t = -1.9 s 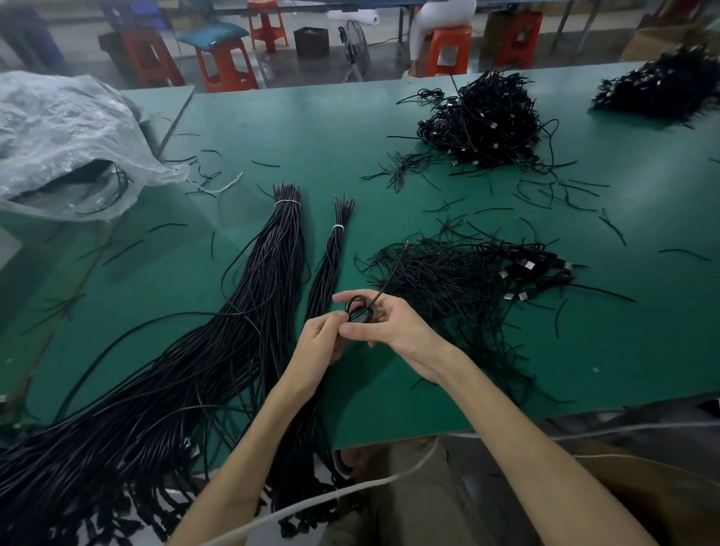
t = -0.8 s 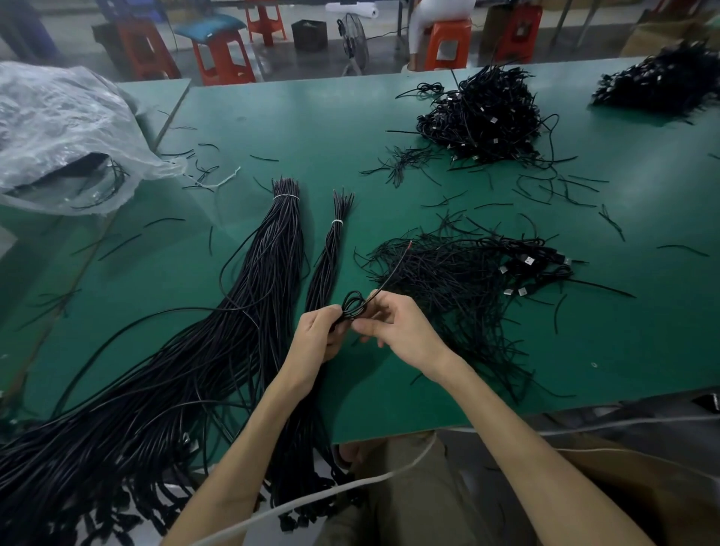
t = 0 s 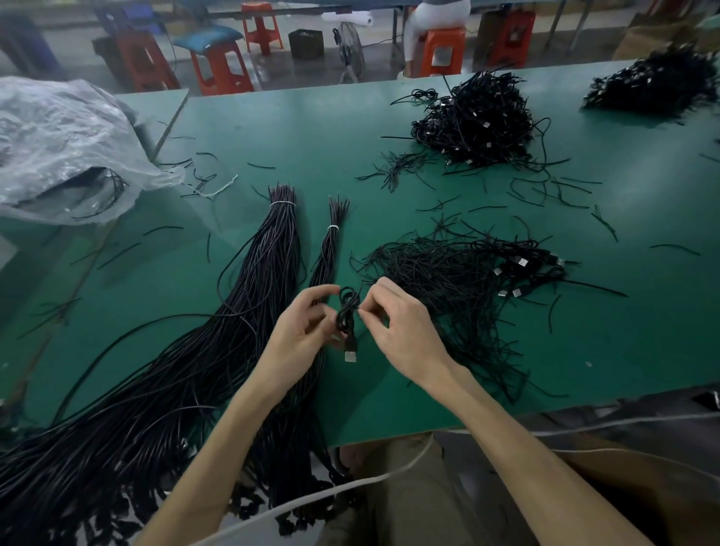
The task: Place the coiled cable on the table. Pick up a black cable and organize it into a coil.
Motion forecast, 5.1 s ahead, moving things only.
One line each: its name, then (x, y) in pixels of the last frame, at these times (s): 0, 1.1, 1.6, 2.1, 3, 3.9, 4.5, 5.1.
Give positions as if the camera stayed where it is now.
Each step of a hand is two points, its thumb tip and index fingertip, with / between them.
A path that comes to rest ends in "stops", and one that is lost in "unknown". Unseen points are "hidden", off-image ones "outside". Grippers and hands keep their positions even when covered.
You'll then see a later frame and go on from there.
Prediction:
black USB cable: (348, 315) (359, 321) (329, 336) (343, 317) (418, 271) hidden hidden hidden
left hand: (336, 318)/(339, 289) (350, 315)/(365, 298) (338, 300)/(305, 350) (325, 330)/(349, 299) (339, 299)/(333, 320) (311, 314)/(308, 309) (308, 317)/(307, 311) (314, 327)/(319, 305)
right hand: (363, 306)/(372, 317) (369, 314)/(373, 320) (353, 335)/(350, 338) (365, 316)/(371, 323) (410, 289)/(416, 301) (390, 296)/(391, 297) (332, 303)/(333, 314) (338, 311)/(336, 321)

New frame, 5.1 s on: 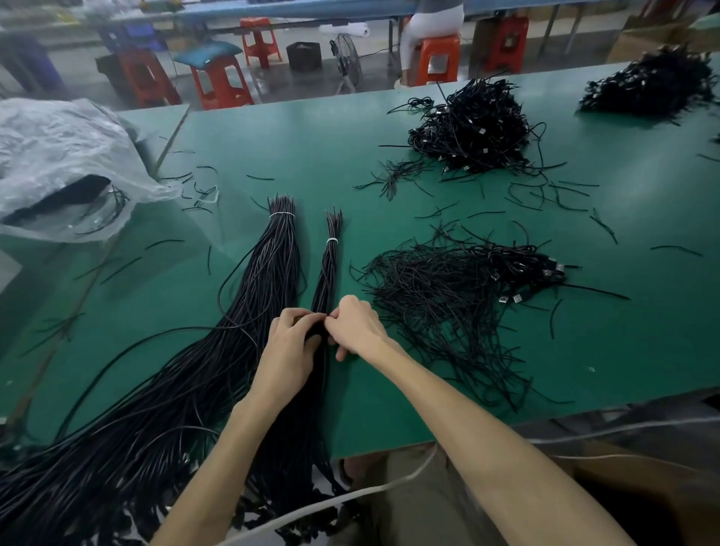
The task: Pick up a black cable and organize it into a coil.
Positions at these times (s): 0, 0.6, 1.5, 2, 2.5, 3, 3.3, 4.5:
black USB cable: hidden hidden (339, 345) (346, 319) (362, 298) (380, 268) (397, 332) (364, 350)
left hand: (314, 337)/(319, 315) (326, 336)/(321, 319) (334, 338)/(328, 309) (331, 331)/(328, 309) (340, 305)/(351, 342) (284, 288)/(309, 271) (282, 276)/(297, 295) (368, 363)/(368, 388)
right hand: (338, 321)/(336, 331) (327, 324)/(336, 322) (342, 306)/(344, 331) (379, 232)/(370, 256) (473, 233)/(469, 229) (542, 257)/(538, 257) (504, 267)/(503, 277) (375, 318)/(396, 335)

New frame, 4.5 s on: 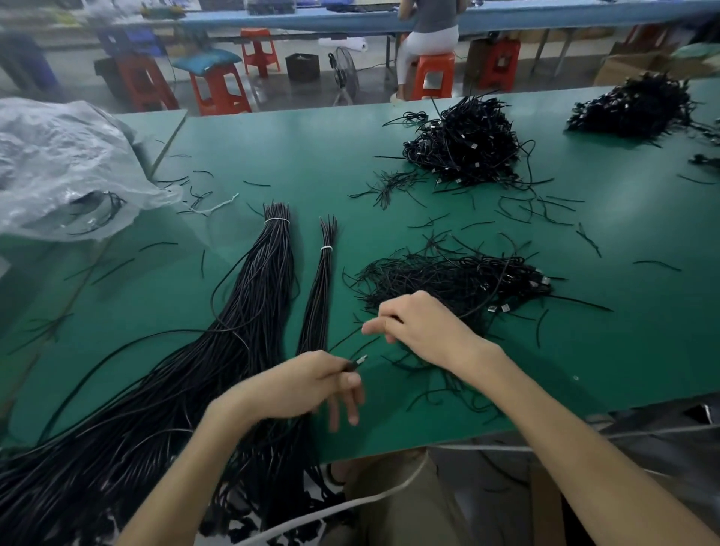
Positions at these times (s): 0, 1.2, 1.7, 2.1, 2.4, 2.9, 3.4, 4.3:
black USB cable: (356, 355) (352, 341) (309, 318) (346, 331) (328, 331) (315, 330) (315, 326) (344, 343)
left hand: (359, 367)/(358, 392) (354, 340)/(358, 384) (300, 284)/(318, 275) (351, 332)/(365, 365) (319, 305)/(361, 306) (288, 284)/(286, 302) (295, 297)/(310, 326) (349, 348)/(351, 360)
right hand: (367, 323)/(387, 341) (379, 282)/(412, 319) (326, 318)/(361, 361) (373, 261)/(395, 309) (349, 286)/(338, 328) (356, 320)/(383, 364) (320, 341)/(325, 297) (344, 361)/(328, 334)

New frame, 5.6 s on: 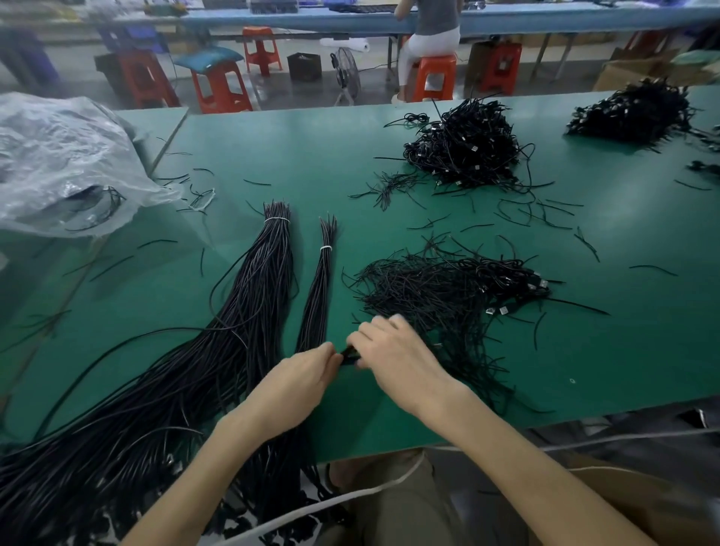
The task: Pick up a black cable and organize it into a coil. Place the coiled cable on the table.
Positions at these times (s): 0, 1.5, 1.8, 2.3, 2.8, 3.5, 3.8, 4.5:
black USB cable: (348, 356) (349, 326) (354, 329) (356, 334) (363, 348) (342, 348) (359, 346) (345, 342)
left hand: (341, 353)/(328, 372) (336, 336)/(336, 360) (344, 327)/(341, 359) (341, 331)/(337, 361) (355, 339)/(349, 374) (339, 337)/(345, 371) (348, 351)/(356, 353) (348, 314)/(337, 351)
right hand: (362, 355)/(348, 340) (357, 330)/(357, 334) (348, 342)/(367, 337) (351, 354)/(370, 338) (351, 376)/(339, 339) (352, 354)/(360, 360) (382, 337)/(381, 342) (382, 336)/(372, 340)

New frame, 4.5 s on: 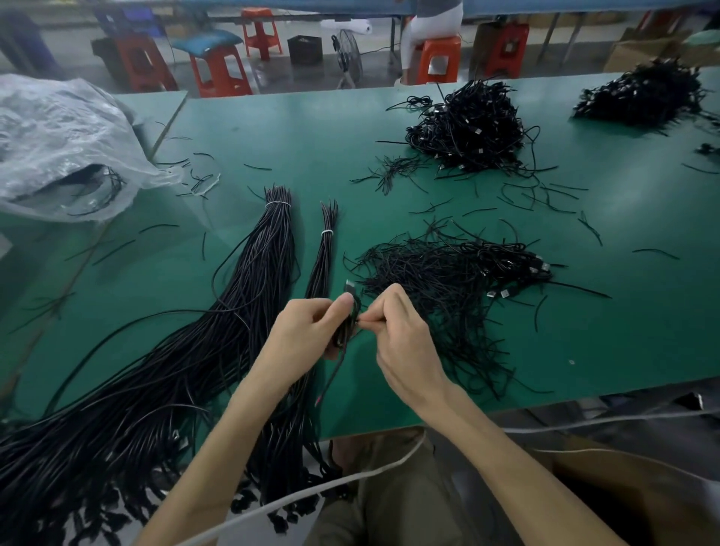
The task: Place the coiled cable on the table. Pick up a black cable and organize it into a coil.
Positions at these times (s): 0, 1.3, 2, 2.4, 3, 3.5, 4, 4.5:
black USB cable: (347, 323) (406, 275) (454, 220) stops
black USB cable: hidden hidden hidden hidden (313, 331) (348, 289) (362, 257) (297, 297)
left hand: (349, 294)/(338, 332) (322, 311)/(317, 329) (298, 333)/(288, 328) (307, 337)/(294, 329) (317, 345)/(310, 318) (320, 329)/(335, 353) (272, 268)/(306, 249) (260, 260)/(297, 248)
right hand: (383, 317)/(373, 320) (435, 271)/(429, 275) (395, 304)/(395, 303) (311, 330)/(327, 344) (312, 331)/(318, 341) (379, 241)/(386, 249) (458, 271)/(463, 277) (318, 403)/(328, 418)

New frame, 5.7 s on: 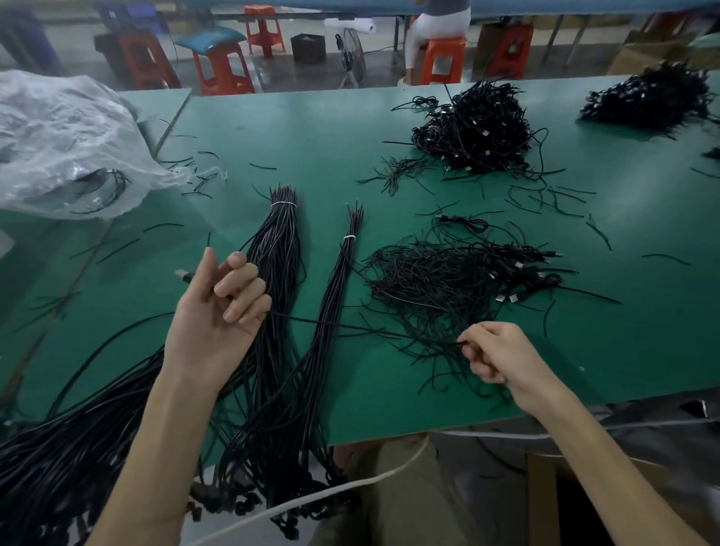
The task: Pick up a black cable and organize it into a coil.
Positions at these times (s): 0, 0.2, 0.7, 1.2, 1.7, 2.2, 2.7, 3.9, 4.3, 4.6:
black USB cable: (354, 328) (358, 328) (379, 290) (312, 319) (352, 345) (333, 338) (321, 355) (311, 346) (344, 353) (339, 366)
left hand: (219, 250)/(236, 266) (238, 257)/(255, 297) (348, 338)/(348, 327) (257, 247)/(326, 243) (362, 344)/(381, 381) (320, 294)/(375, 301) (310, 292)/(304, 341) (291, 292)/(309, 307) (370, 317)/(369, 357) (361, 321)/(360, 360)
right hand: (463, 337)/(466, 348) (471, 326)/(465, 327) (464, 268)/(480, 260) (374, 386)/(378, 383) (386, 319)/(387, 317) (356, 322)/(332, 327) (391, 322)/(393, 345) (399, 343)/(392, 354) (332, 395)/(343, 308) (335, 386)/(335, 333)

